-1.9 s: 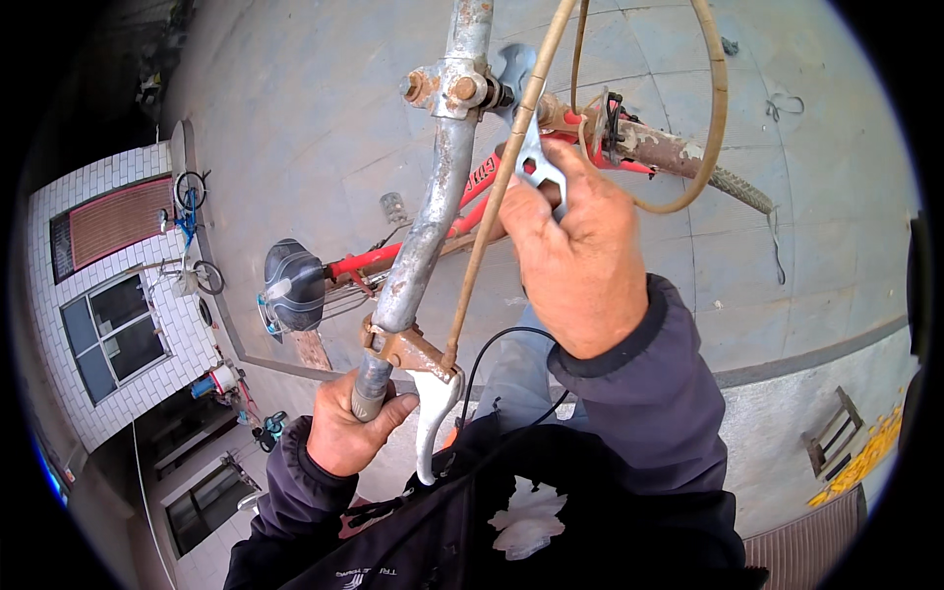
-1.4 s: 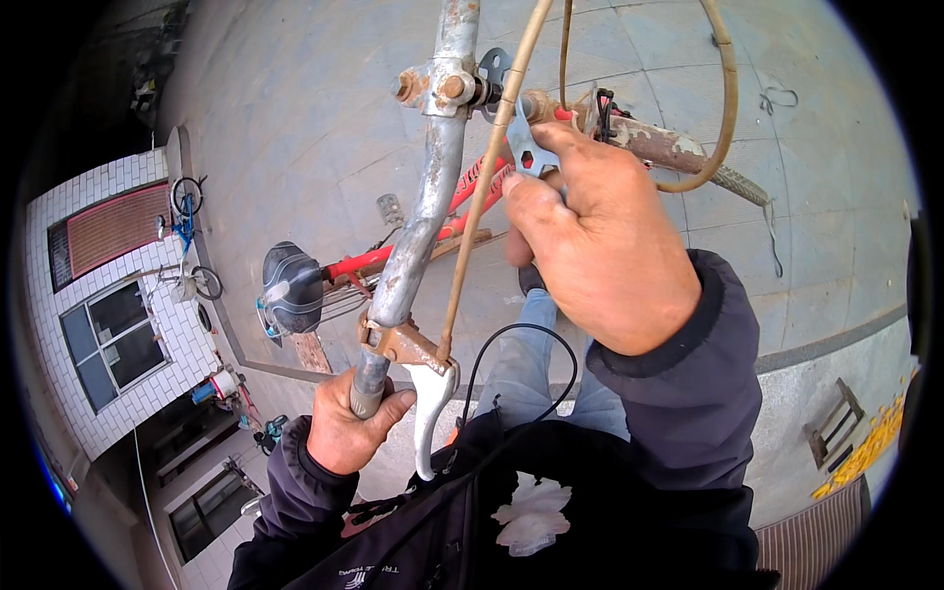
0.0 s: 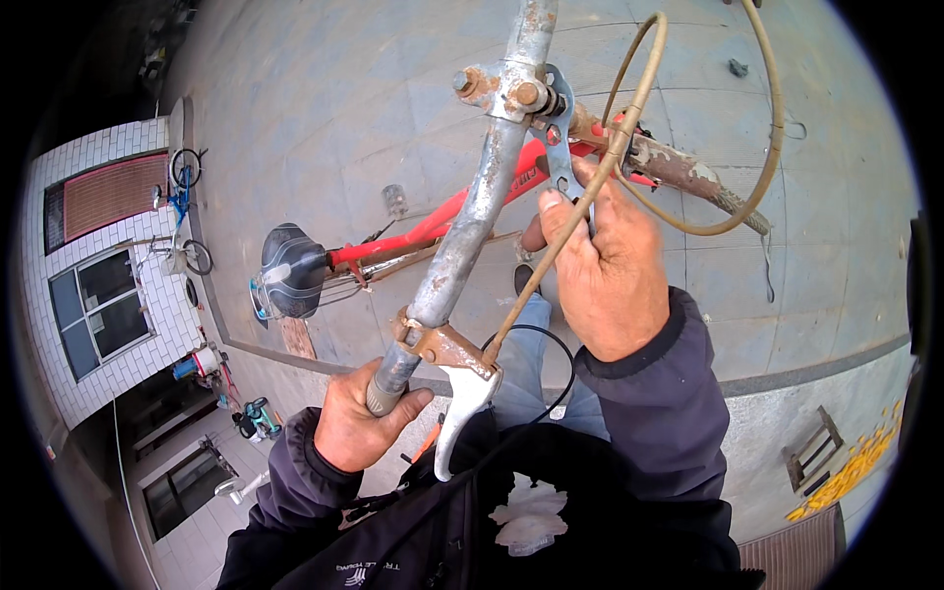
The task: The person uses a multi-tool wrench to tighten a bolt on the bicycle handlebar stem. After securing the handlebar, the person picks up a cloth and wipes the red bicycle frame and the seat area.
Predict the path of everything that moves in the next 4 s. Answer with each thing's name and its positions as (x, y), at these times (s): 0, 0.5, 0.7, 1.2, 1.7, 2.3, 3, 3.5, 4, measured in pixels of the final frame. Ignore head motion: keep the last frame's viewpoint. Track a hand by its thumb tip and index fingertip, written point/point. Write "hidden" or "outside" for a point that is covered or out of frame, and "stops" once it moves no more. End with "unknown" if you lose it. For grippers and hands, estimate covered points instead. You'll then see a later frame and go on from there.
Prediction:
silver multi-hole wrench: (559, 152) (551, 143) (559, 148) (581, 171) (597, 185) (608, 193) (609, 184) (610, 177) (609, 173)
red bicycle: (440, 226) (438, 228) (436, 226) (434, 227) (433, 230) (430, 230) (431, 231) (427, 231) (421, 227)
right hand: (546, 201)/(554, 187) (534, 193)/(544, 154) (551, 183)/(550, 173) (585, 196)/(556, 179) (595, 237)/(574, 196) (607, 239)/(596, 209) (605, 217)/(591, 195) (603, 207)/(593, 184) (609, 205)/(603, 160)

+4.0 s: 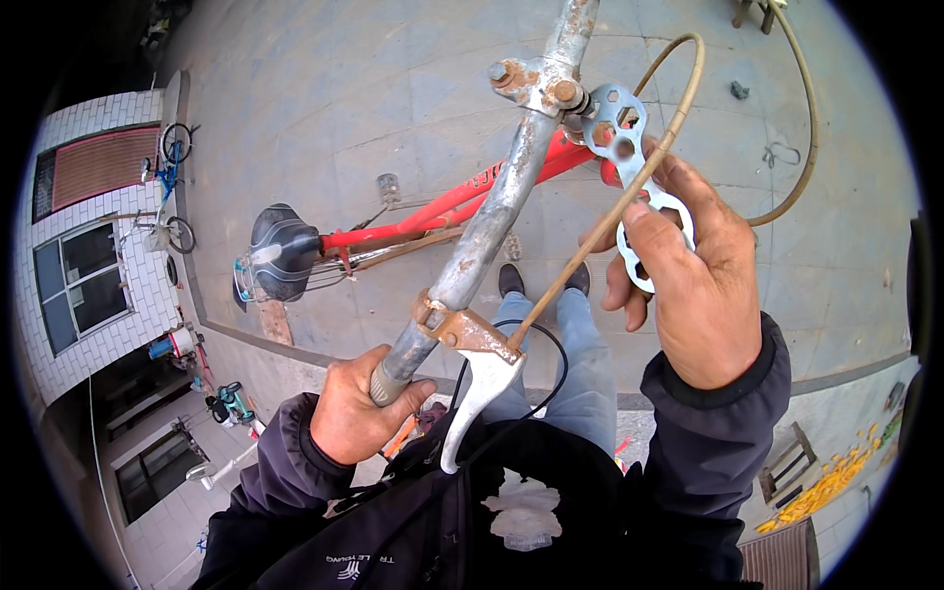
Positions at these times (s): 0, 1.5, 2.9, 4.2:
silver multi-hole wrench: (636, 180) (645, 180) (621, 186) (592, 184)
right hand: (638, 209)/(627, 167) (656, 197)/(634, 170) (605, 169)/(569, 204) (560, 170)/(548, 209)

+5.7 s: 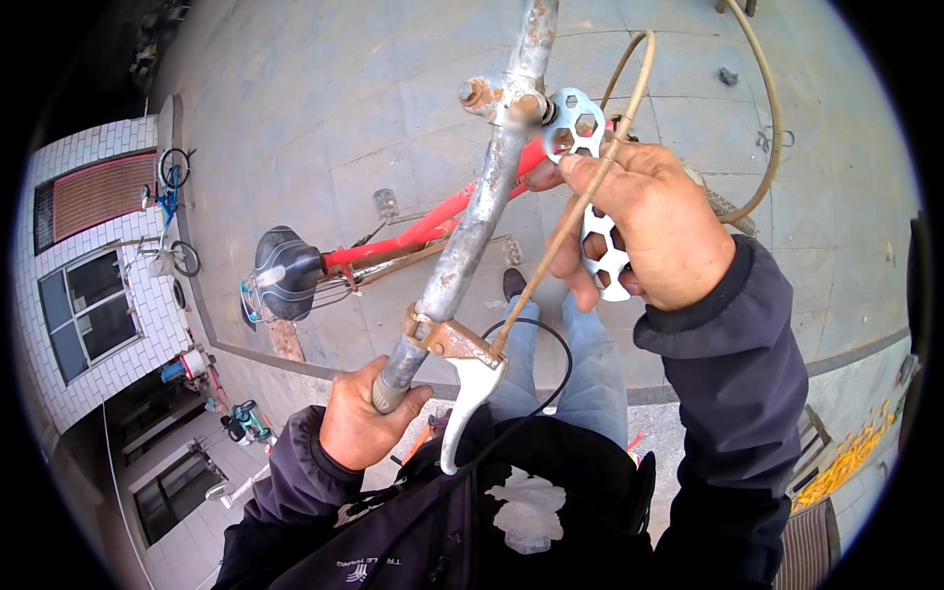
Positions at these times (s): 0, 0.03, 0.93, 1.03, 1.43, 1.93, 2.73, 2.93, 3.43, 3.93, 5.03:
silver multi-hole wrench: (590, 189) (591, 188) (560, 260) (575, 266) (577, 223) (554, 154) (559, 170) (559, 169) (561, 159) (549, 160) (567, 165)
red bicycle: (425, 230) (425, 230) (402, 293) (399, 300) (415, 315) (452, 274) (451, 264) (445, 266) (421, 253) stops
left hand: (424, 396)/(406, 392) (424, 394)/(407, 389) (425, 388)/(402, 386) (428, 386)/(407, 372) (431, 364)/(401, 325) (418, 357)/(409, 326) (417, 356)/(397, 344) (417, 357)/(400, 341) (417, 357)/(398, 348) stops
right hand: (583, 176)/(545, 205) (581, 176)/(545, 203) (546, 289)/(537, 252) (553, 291)/(550, 252) (570, 257)/(566, 215) (549, 181)/(539, 136) (543, 222)/(536, 166) (546, 228)/(546, 159) (549, 209)/(532, 194) (517, 212)/(510, 214) (559, 203)/(538, 207)

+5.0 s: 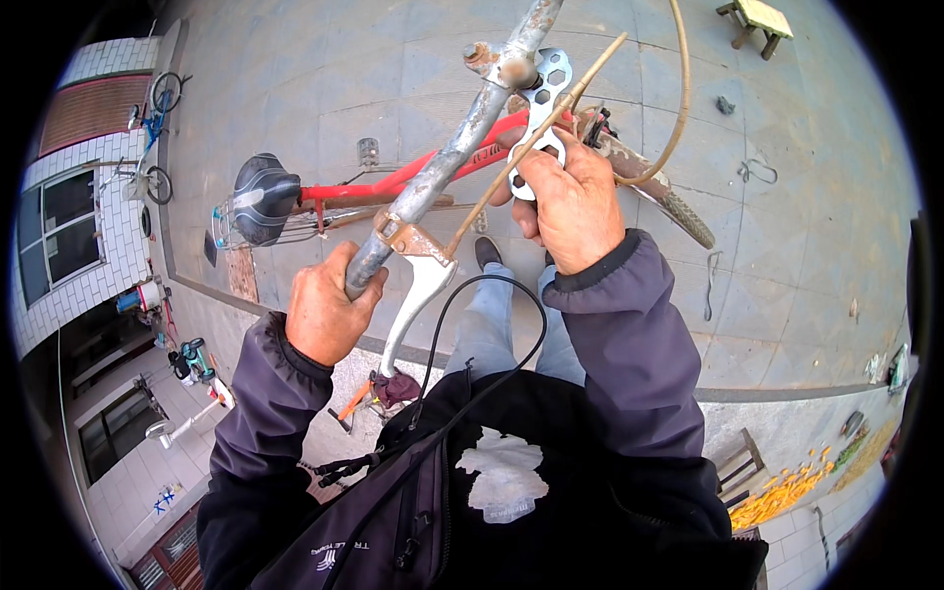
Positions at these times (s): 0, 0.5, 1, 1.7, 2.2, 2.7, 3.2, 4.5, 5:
silver multi-hole wrench: (541, 121) (518, 137) (543, 108) (542, 109) (540, 111) (538, 104) (543, 107) (555, 114) (551, 108)
right hand: (528, 147)/(511, 151) (496, 155)/(488, 165) (520, 133)/(512, 130) (528, 118)/(522, 126) (524, 124)/(512, 132) (518, 125)/(508, 118) (518, 132)/(512, 123) (557, 128)/(548, 123) (549, 124)/(540, 124)

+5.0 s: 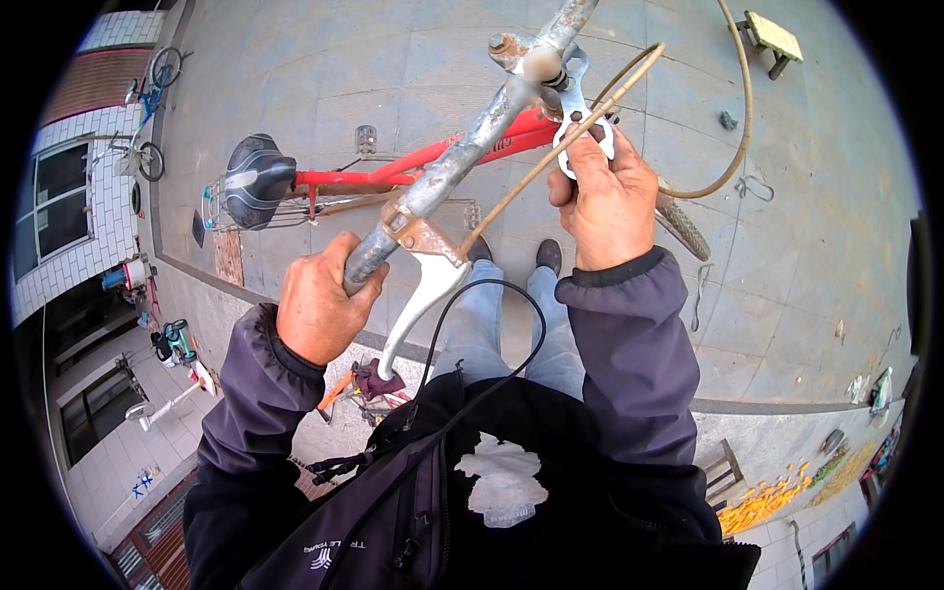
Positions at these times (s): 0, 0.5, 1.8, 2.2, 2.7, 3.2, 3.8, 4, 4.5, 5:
silver multi-hole wrench: (575, 111) (565, 107) (560, 113) (559, 111) (560, 107) (564, 107) (561, 103) (559, 103) (581, 120) (605, 188)
red bicycle: (403, 168) (406, 169) (373, 179) (367, 174) (367, 168) (372, 164) (377, 149) (384, 148) (404, 156) (408, 164)
left hand: (379, 271)/(360, 265) (378, 271)/(360, 264) (382, 270)/(366, 241) (386, 277)/(363, 254) (391, 281)/(368, 257) (401, 291)/(374, 270) (405, 296)/(380, 277) (406, 297)/(378, 277) (400, 294)/(374, 278) (399, 291)/(373, 276)
right hand: (573, 126)/(562, 125) (549, 132)/(539, 134) (547, 144)/(530, 140) (522, 143)/(531, 130) (516, 145)/(522, 131) (541, 139)/(543, 125) (535, 142)/(535, 136) (520, 143)/(520, 136) (565, 152)/(557, 141) (586, 190)/(591, 176)

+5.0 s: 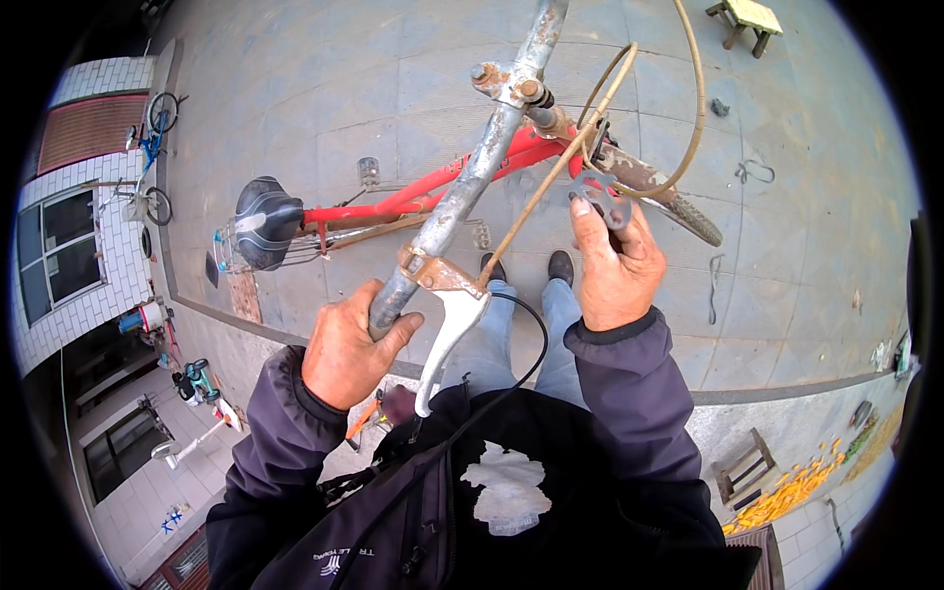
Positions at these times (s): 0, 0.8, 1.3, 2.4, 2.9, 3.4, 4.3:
silver multi-hole wrench: (600, 204) (550, 197) (564, 200) (552, 168) (553, 144) (536, 153) (576, 281)
red bicycle: (410, 201) (409, 198) (411, 197) (411, 200) (413, 199) (409, 199) (400, 247)
left hand: (415, 323)/(388, 311) (414, 321)/(386, 313) (412, 321)/(386, 311) (412, 322)/(387, 312) (411, 322)/(387, 311) (402, 323)/(387, 308) (425, 340)/(406, 327)
right hand: (583, 209)/(586, 193) (563, 195)/(547, 175) (585, 193)/(550, 197) (544, 183)/(563, 146) (545, 165)/(562, 128) (529, 163)/(528, 149) (572, 291)/(566, 285)

